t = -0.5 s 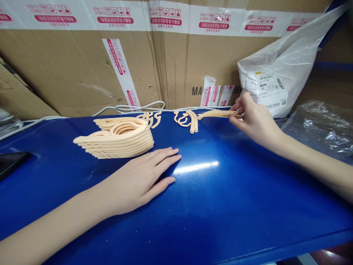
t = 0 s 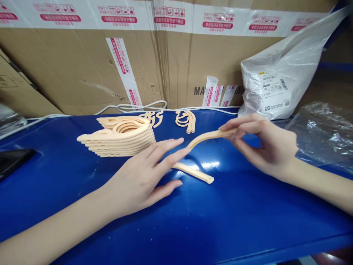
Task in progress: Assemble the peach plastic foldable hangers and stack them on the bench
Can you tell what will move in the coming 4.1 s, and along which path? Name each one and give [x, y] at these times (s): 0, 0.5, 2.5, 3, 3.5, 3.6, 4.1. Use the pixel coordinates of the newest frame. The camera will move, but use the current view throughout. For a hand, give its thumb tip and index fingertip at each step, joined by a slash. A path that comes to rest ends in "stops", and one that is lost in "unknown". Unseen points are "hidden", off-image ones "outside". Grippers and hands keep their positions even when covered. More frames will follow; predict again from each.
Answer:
peach curved hanger arm: [212, 135] [191, 156] [194, 163] stops
peach hanger hook piece: [148, 116] [148, 116] [148, 116] [148, 111] [148, 105] [157, 89] [194, 138]
left hand: [177, 175]/[188, 153] [172, 171]/[183, 158] unknown
right hand: [232, 136]/[232, 144] [206, 161]/[205, 161] [181, 123]/[182, 123] [182, 123]/[182, 124] [179, 118]/[180, 116] [182, 110]/[181, 103] [198, 139]/[193, 141]

